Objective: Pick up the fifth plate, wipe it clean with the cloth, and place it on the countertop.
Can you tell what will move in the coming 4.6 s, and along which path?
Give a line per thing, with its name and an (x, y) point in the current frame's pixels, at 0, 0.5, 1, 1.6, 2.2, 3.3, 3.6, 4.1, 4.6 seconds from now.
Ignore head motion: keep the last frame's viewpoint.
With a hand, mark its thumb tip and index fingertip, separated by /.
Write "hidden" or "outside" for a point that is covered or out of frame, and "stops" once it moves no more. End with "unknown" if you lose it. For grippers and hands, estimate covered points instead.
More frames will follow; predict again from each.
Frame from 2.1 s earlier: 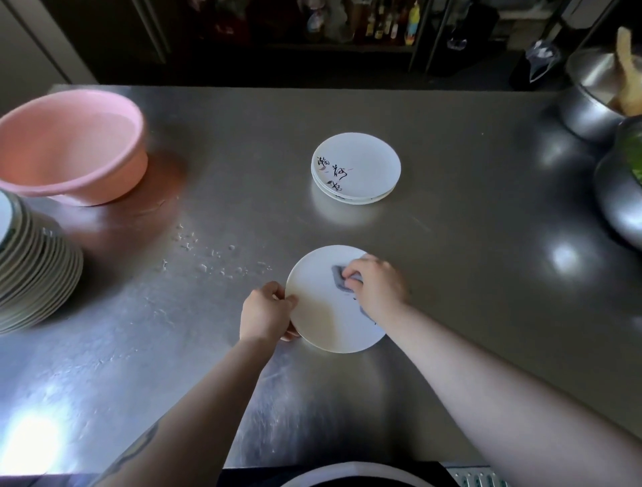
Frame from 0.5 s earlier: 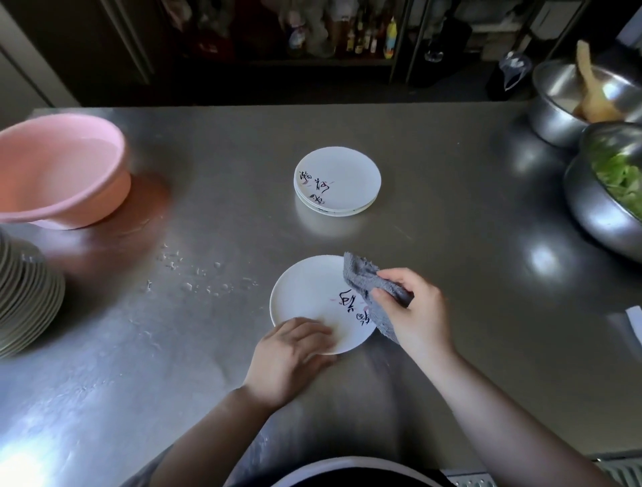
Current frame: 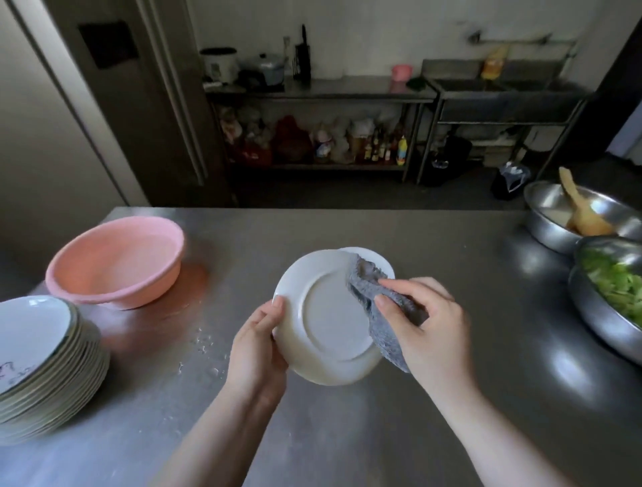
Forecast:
gray cloth: (381, 309) (320, 269) (340, 198) (351, 194) (388, 243) (337, 179) (319, 196) (368, 291) (291, 264)
white plate with calligraphy: (331, 316) (323, 258) (315, 247) (323, 256) (306, 232) (334, 261) (330, 271) (314, 254) (330, 230)
left hand: (283, 300)/(297, 304) (253, 240)/(287, 240) (274, 216)/(278, 231) (261, 215)/(270, 230) (234, 218)/(260, 217) (281, 219)/(291, 235) (278, 227)/(286, 246) (250, 227)/(266, 229) (253, 222)/(294, 226)
right hand: (381, 299)/(379, 286) (334, 272)/(320, 258) (333, 181)/(329, 149) (339, 173)/(324, 151) (391, 229)/(385, 212) (345, 175)/(330, 162) (330, 199)/(317, 179) (366, 282)/(366, 269) (311, 271)/(296, 265)

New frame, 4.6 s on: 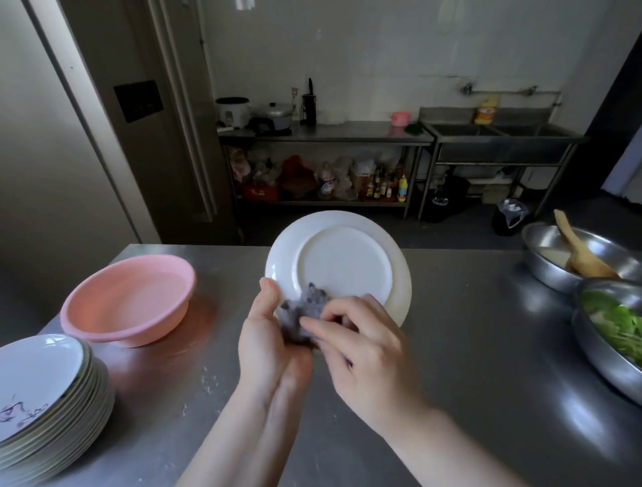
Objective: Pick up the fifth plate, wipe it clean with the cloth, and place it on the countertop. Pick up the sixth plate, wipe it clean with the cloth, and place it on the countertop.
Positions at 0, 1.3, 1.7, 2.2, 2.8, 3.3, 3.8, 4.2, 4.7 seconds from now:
gray cloth: (305, 313) (388, 302) (427, 362) (437, 358) (427, 373) (367, 374) (187, 432) (58, 437) (15, 440)
white plate with calligraphy: (338, 276) (333, 322) (349, 309) (359, 303) (359, 312) stops
left hand: (270, 272)/(306, 274) (273, 297)/(293, 296) (341, 290)/(342, 300) (367, 305)/(363, 311) (372, 349)/(375, 341) (279, 383)/(285, 371) outside outside outside
right hand: (323, 320)/(309, 314) (389, 277)/(381, 266) (427, 339)/(425, 328) (436, 342)/(435, 330) (425, 357)/(422, 344) (359, 372)/(358, 361) (185, 431)/(176, 424) (58, 428)/(50, 420) (21, 421)/(14, 415)

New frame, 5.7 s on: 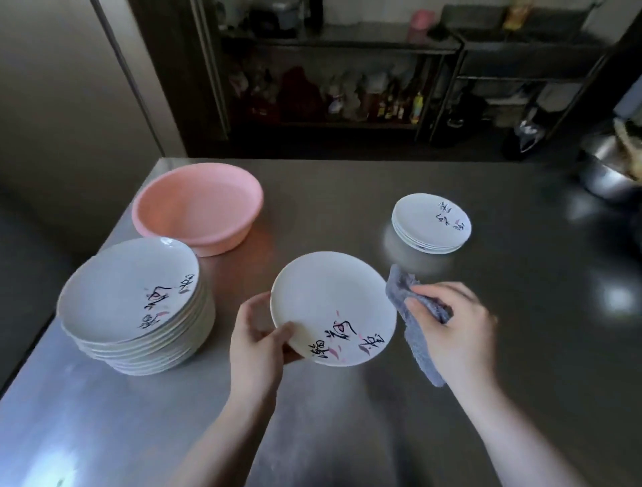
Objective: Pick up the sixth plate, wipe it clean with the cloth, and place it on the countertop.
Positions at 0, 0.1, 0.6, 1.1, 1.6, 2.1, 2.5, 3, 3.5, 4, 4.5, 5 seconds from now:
gray cloth: (413, 319) (457, 319) (529, 341) (482, 339) (460, 363) (466, 362) (463, 297) (454, 304) (455, 304) (448, 303) (447, 303) (442, 305)
white plate with calligraphy: (333, 308) (373, 314) (451, 350) (449, 355) (449, 356) (448, 358) (449, 358) (449, 359) (455, 358) (459, 355) (457, 352) (454, 352)
left hand: (292, 331)/(281, 298) (340, 337)/(326, 304) (432, 366)/(421, 337) (423, 341)/(416, 324) (421, 352)/(420, 332) (417, 351)/(418, 331) (419, 317)/(422, 306) (412, 325)/(412, 322) (413, 336)/(409, 337) (430, 334)/(418, 348) (427, 327)/(419, 331) (427, 314)/(418, 318)
right hand: (411, 302)/(411, 293) (455, 304)/(454, 296) (521, 328)/(520, 321) (485, 340)/(476, 331) (474, 371)/(462, 370) (486, 368)/(475, 369) (472, 305)/(466, 299) (465, 317)/(466, 316) (465, 311)/(463, 312) (459, 312)/(456, 312) (458, 310)/(455, 310) (452, 312)/(449, 312)

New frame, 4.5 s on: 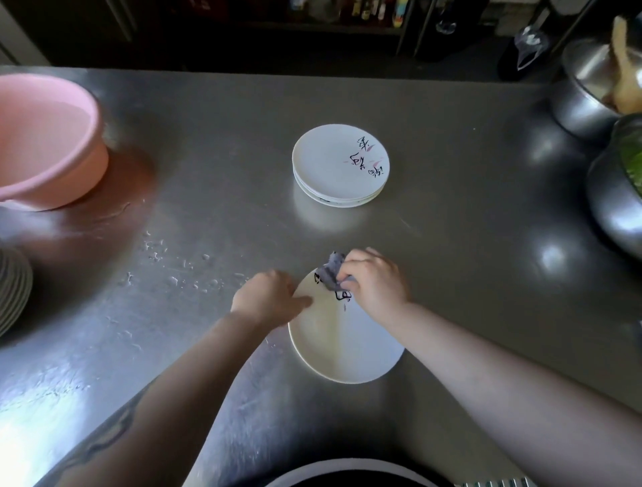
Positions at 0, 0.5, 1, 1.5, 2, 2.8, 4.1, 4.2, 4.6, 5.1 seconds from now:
gray cloth: (331, 273) (323, 275) (325, 271) (365, 301) (346, 344) (407, 345) outside outside outside outside
white plate with calligraphy: (347, 323) (344, 324) (336, 316) (334, 305) (331, 306) (332, 303) (296, 93) (302, 87) (292, 108) (316, 10)
left hand: (303, 302)/(287, 309) (305, 287)/(289, 293) (299, 282)/(286, 284) (284, 290)/(277, 298) (274, 304)/(272, 309) (328, 353)/(324, 343) outside/(212, 3) outside outside outside
right hand: (343, 282)/(339, 282) (334, 284)/(330, 284) (334, 278)/(329, 278) (378, 307)/(366, 306) (343, 341)/(335, 337) (400, 328)/(397, 321) outside outside outside (220, 55)/(168, 10)

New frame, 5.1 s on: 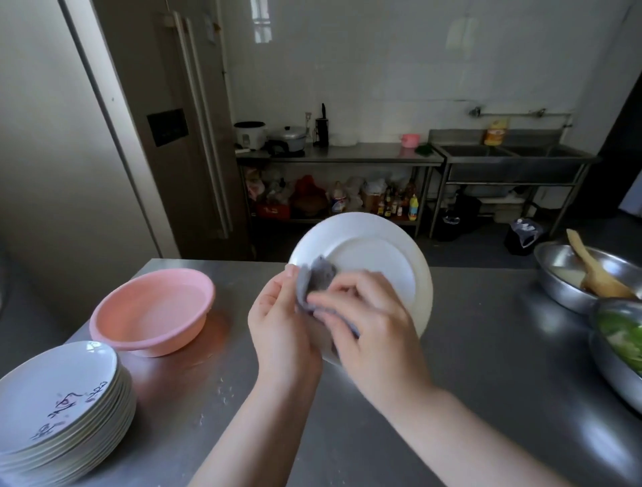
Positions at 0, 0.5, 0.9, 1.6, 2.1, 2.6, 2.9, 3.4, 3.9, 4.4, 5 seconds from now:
gray cloth: (319, 288) (407, 280) (366, 276) (362, 272) (347, 267) (389, 312) (376, 306) (415, 283) (359, 266) (390, 250) (379, 320)
white plate with calligraphy: (359, 285) (363, 295) (368, 312) (353, 317) (352, 314) (347, 279) (345, 270) (350, 289) (372, 302) (372, 309) (339, 289)
left hand: (297, 270)/(319, 274) (310, 264)/(323, 276) (316, 267)/(320, 293) (322, 272)/(329, 285) (313, 269)/(319, 282) (287, 262)/(308, 274) (287, 267)/(304, 268) (287, 271)/(307, 282) (312, 276)/(326, 295) (313, 273)/(324, 299) (283, 278)/(292, 276)
right hand: (327, 305)/(315, 295) (406, 275)/(402, 260) (369, 273)/(359, 259) (358, 264)/(353, 247) (342, 260)/(336, 246) (388, 300)/(391, 292) (375, 302)/(373, 293) (415, 259)/(416, 255) (366, 275)/(359, 263) (396, 250)/(387, 239) (379, 320)/(377, 310)

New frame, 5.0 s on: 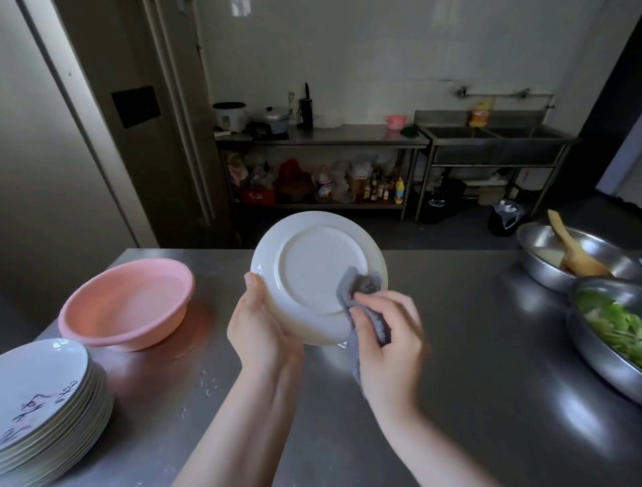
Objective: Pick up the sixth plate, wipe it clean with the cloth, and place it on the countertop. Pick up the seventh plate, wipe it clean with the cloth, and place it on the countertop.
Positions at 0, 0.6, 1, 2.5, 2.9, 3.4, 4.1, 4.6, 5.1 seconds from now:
gray cloth: (360, 308) (407, 344) (422, 349) (404, 364) (386, 362) (219, 434) (61, 423) (65, 423) (184, 416)
white plate with calligraphy: (319, 277) (322, 304) (357, 298) (356, 321) (361, 313) stops
white plate with calligraphy: (32, 390) (32, 390) (32, 390) (32, 390) (32, 390) (32, 390) (78, 391) (75, 390) (179, 364)
left hand: (259, 267)/(269, 265) (300, 276)/(303, 290) (367, 294)/(360, 300) (369, 336)/(321, 306) (333, 356)/(316, 330) outside/(83, 469) outside outside (51, 382)/(25, 387)
right hand: (360, 308)/(358, 298) (407, 326)/(406, 318) (423, 333)/(421, 324) (405, 350)/(404, 341) (382, 350)/(381, 341) (211, 427)/(206, 421) (62, 411)/(49, 405) (69, 407)/(59, 400) (191, 392)/(184, 380)

